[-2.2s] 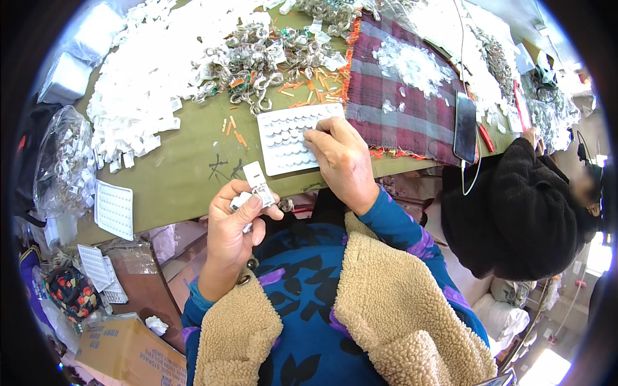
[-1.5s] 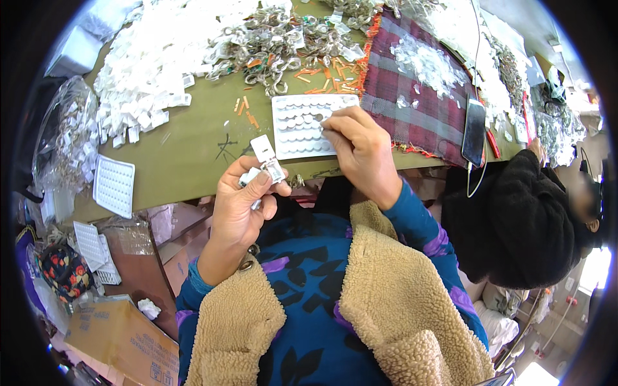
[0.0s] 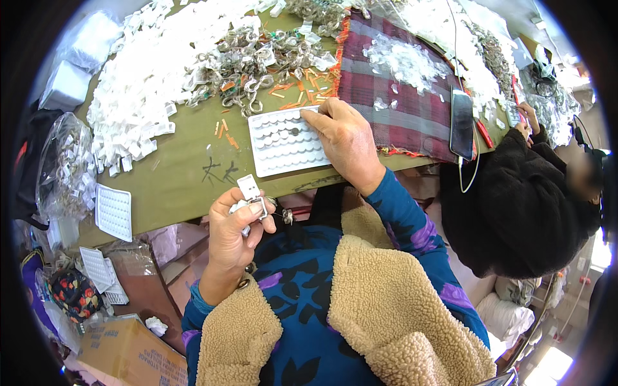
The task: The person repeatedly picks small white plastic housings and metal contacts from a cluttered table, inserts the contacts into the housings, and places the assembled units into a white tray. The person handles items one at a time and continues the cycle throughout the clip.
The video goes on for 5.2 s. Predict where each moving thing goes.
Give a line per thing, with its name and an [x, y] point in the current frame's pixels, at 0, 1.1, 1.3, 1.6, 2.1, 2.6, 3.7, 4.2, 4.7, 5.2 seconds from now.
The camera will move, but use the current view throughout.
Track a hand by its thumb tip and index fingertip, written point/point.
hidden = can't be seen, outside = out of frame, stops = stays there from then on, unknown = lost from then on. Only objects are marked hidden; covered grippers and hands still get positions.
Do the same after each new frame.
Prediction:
white hinged plastic housing: [254, 198] [221, 208] [220, 211] [256, 211] [253, 219] [261, 213] [277, 205] [253, 214] stops
small closed white plastic housing: [238, 208] [213, 222] [205, 227] [237, 223] [245, 229] [253, 234] [260, 209] [232, 217] stops
left hand: [253, 203]/[259, 193] [219, 208]/[223, 204] [224, 221]/[225, 210] [251, 217]/[262, 202] [235, 205]/[252, 202] [242, 197]/[263, 195] [261, 201]/[272, 190] [241, 210]/[251, 202] [243, 212]/[255, 206] [247, 213]/[254, 206]
right hand: [318, 125]/[308, 114] [231, 234]/[220, 214] [242, 204]/[231, 192] [249, 206]/[256, 198] [270, 233]/[271, 224] [406, 107]/[407, 102] [379, 126]/[373, 128] [266, 208]/[264, 202] [270, 217]/[266, 208] [270, 217]/[268, 209]

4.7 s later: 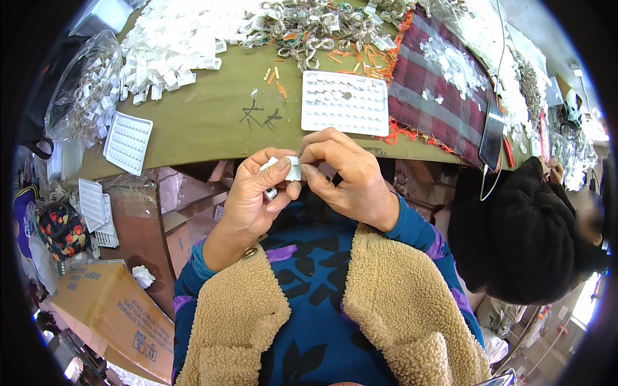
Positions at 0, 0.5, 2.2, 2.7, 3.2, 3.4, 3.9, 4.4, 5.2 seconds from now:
wire bundle with green circuit board: hidden hidden [292, 39] [260, 48] [252, 61] [284, 21] outside outside hidden
left hand: [280, 160]/[293, 158] [282, 163]/[289, 158] [290, 43]/[285, 36] [243, 50]/[243, 57] [237, 57]/[248, 62] [221, 56]/[231, 58] [253, 48]/[247, 48] [260, 38]/[265, 34] [258, 51]/[252, 39]
right hand: [307, 171]/[308, 160] [305, 173]/[306, 163] [347, 155]/[346, 147] [332, 115]/[331, 105] [259, 56]/[257, 48] [282, 5]/[280, 7] outside outside [357, 83]/[344, 82]

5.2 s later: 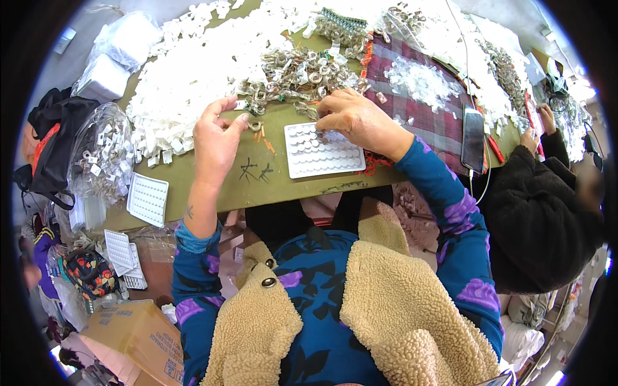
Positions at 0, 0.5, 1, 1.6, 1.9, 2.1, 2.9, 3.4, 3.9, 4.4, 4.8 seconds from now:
wire coil with small green circuit board: [320, 134] [312, 129] [272, 101] [263, 195] [271, 196] [288, 190] [261, 214] [275, 198] [271, 197] stops
white hinged plastic housing: hidden hidden hidden hidden hidden hidden [258, 181] [263, 190] [260, 194] [261, 198] [253, 203]
left hand: [244, 114]/[238, 103] [249, 133]/[245, 123] [252, 121]/[255, 109] [254, 196]/[256, 192] [266, 201]/[263, 193] [225, 163]/[224, 159] [241, 177]/[244, 169] [264, 205]/[264, 189] [259, 204]/[259, 194] [253, 204]/[258, 195] [264, 207]/[257, 197]
right hand: [332, 126]/[321, 127] [317, 129]/[314, 123] [274, 93]/[271, 104] [256, 188]/[260, 198] [270, 197]/[270, 197] [285, 193]/[287, 192] [268, 220]/[269, 212] [277, 193]/[276, 193] [272, 192]/[272, 195] [274, 216]/[273, 203] [276, 214]/[273, 205]

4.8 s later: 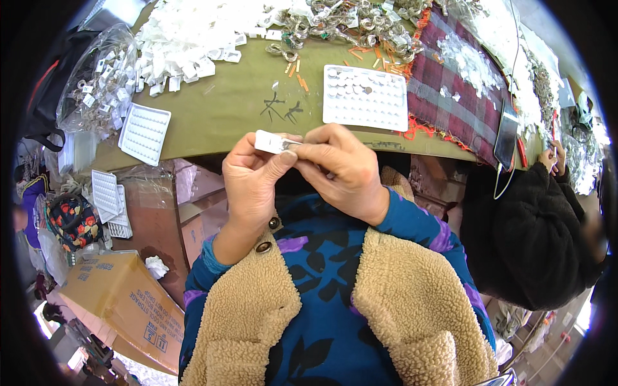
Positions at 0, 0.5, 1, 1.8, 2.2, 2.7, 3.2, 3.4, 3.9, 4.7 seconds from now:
wire coil with small green circuit board: [293, 145] [297, 152] [301, 151] [303, 156] [303, 162] [323, 163] [319, 148] [318, 146] [323, 134] hidden
white hinged plastic housing: [275, 144] [276, 151] [278, 144] [274, 151] [299, 145] [310, 146] [303, 130] [301, 127] [304, 116] [306, 128]
left hand: [288, 151]/[281, 138] [290, 157]/[276, 149] [270, 145]/[290, 138] [276, 159]/[283, 142] [286, 152]/[291, 145] [299, 154]/[303, 146] [290, 138]/[294, 130] [288, 136]/[292, 126] [290, 126]/[299, 115] [291, 138]/[302, 128]
right hand: [301, 161]/[302, 149] [308, 157]/[313, 152] [300, 158]/[306, 153] [305, 159]/[305, 159] [312, 163]/[315, 155] [352, 126]/[356, 120] [384, 90]/[384, 80] [400, 86]/[402, 78] [395, 92]/[390, 83] [322, 136]/[314, 114]

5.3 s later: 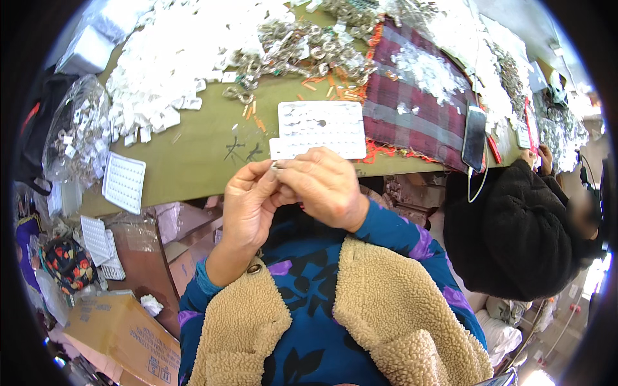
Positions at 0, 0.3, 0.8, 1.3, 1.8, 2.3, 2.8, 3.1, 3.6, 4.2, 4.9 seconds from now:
wire coil with small green circuit board: hidden [281, 176] hidden hidden hidden hidden hidden hidden [349, 193] [333, 190] [348, 186]
white hinged plastic housing: [277, 159] [260, 167] [257, 147] [266, 125] [273, 125] [288, 134] [291, 165] [324, 179] [336, 179] [322, 178] [336, 175]
left hand: [266, 169]/[275, 161] [257, 172]/[261, 169] [252, 155]/[258, 149] [256, 133]/[266, 124] [268, 127]/[276, 120] [281, 143]/[286, 143] [276, 152]/[295, 158] [304, 155]/[318, 166] [323, 157]/[331, 169] [311, 158]/[320, 168] [323, 168]/[334, 163]
right hand: [290, 189]/[282, 170] [358, 118]/[357, 103] [351, 115]/[351, 107] [270, 133]/[269, 123] [267, 156]/[271, 122] [282, 131]/[288, 124] [301, 183]/[307, 170] [356, 183]/[367, 159] [417, 118]/[416, 112] [435, 127]/[433, 120] [424, 120]/[426, 118]

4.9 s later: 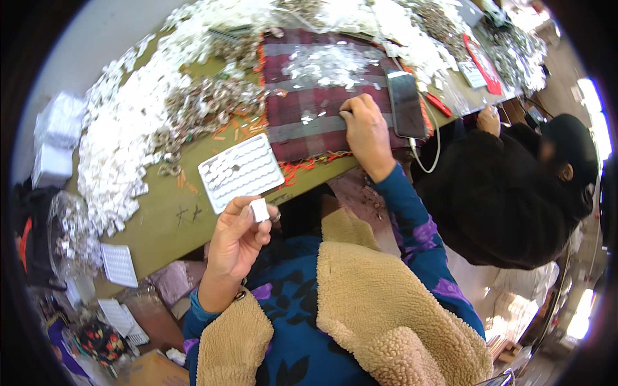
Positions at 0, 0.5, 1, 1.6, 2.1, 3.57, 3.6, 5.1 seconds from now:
white hinged plastic housing: [259, 210] [217, 241] [211, 241] [179, 237] hidden hidden hidden hidden
looped silvery wire coil: [170, 169] [170, 169] [170, 169] [170, 169] [161, 167] [193, 231] [194, 231] hidden
left hand: [245, 209]/[255, 199] [204, 237]/[215, 227] [201, 240]/[209, 230] [168, 231]/[181, 232] [158, 215]/[163, 200] [174, 231]/[197, 228] [175, 232]/[198, 228] [160, 160]/[161, 160]
right hand: [340, 114]/[342, 111] [239, 238]/[202, 233] [223, 234]/[215, 227] [194, 172]/[191, 166] [168, 153]/[163, 148] [198, 230]/[188, 225] [198, 230]/[189, 225] [231, 214]/[230, 207]

